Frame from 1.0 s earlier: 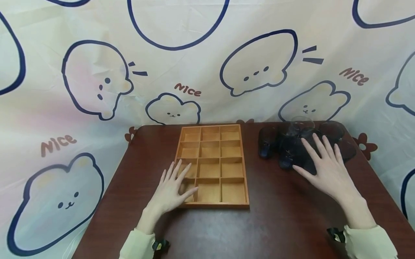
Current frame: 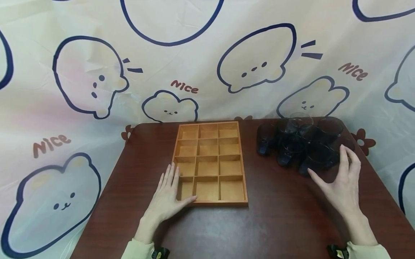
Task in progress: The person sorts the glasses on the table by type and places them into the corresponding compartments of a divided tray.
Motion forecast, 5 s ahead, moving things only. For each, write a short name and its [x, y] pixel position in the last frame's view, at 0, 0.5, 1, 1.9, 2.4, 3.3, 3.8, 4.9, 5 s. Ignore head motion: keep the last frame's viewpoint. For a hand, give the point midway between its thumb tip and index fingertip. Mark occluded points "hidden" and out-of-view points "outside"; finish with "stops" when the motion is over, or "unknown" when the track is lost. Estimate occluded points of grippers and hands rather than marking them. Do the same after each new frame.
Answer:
smoky gray glass tumbler: [316, 158] [316, 158] [316, 158] [314, 158] [314, 157] [311, 163] [303, 166] [260, 147] [256, 145]
right hand: [322, 159] [319, 163] [316, 162] [309, 154] [308, 152] [310, 153] [301, 154] [253, 135] [250, 133]

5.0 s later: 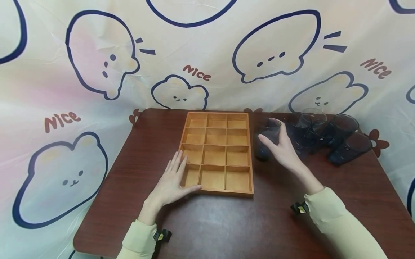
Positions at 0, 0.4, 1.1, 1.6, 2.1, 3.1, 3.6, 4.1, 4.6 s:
smoky gray glass tumbler: [268, 139] [256, 131] [243, 117] [243, 111] [240, 110] [238, 115] stops
right hand: [261, 126] [252, 119] [242, 105] [242, 100] [239, 102] [235, 111] [236, 110] [238, 108] [240, 119]

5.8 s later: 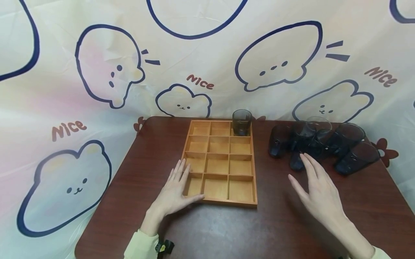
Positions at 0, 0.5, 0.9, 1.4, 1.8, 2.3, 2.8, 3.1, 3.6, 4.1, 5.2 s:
smoky gray glass tumbler: [357, 158] [357, 158] [357, 158] [357, 158] [357, 158] [358, 157] [358, 157] [358, 158] [357, 162] [355, 168] [338, 174]
right hand: [291, 165] [316, 174] [341, 179] [361, 176] [364, 167] [352, 157] [352, 155] [354, 154] [356, 158] [356, 163] [340, 168]

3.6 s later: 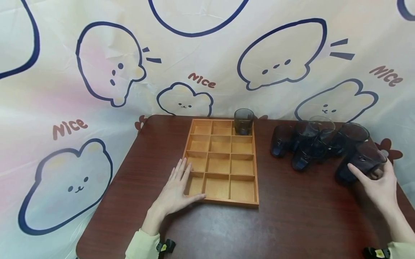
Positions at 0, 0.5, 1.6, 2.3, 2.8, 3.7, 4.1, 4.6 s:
smoky gray glass tumbler: [361, 163] [358, 169] [342, 175] [309, 167] [278, 155] [249, 136] [246, 132] [242, 135]
right hand: [359, 158] [360, 164] [344, 168] [308, 161] [274, 147] [246, 127] [242, 124] [238, 129]

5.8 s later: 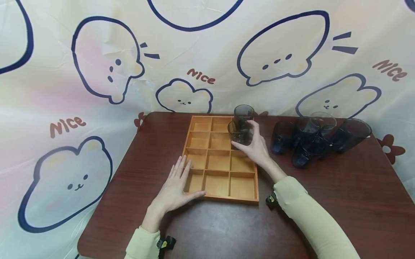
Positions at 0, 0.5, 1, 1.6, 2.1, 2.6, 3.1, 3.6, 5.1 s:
right hand: [236, 132] [236, 133] [236, 134] [239, 132] [245, 135] [250, 151] [262, 165] [272, 179] [360, 151]

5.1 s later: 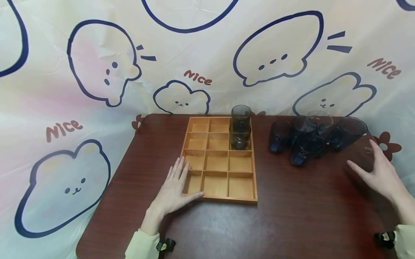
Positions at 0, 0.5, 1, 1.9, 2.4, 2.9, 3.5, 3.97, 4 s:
smoky gray glass tumbler: [346, 134] [346, 134] [346, 133] [347, 134] [354, 137] [365, 144] [369, 148] [371, 151] [371, 151]
right hand: [357, 149] [350, 141] [340, 135] [343, 133] [350, 137] [364, 141] [368, 146] [371, 149] [371, 149]

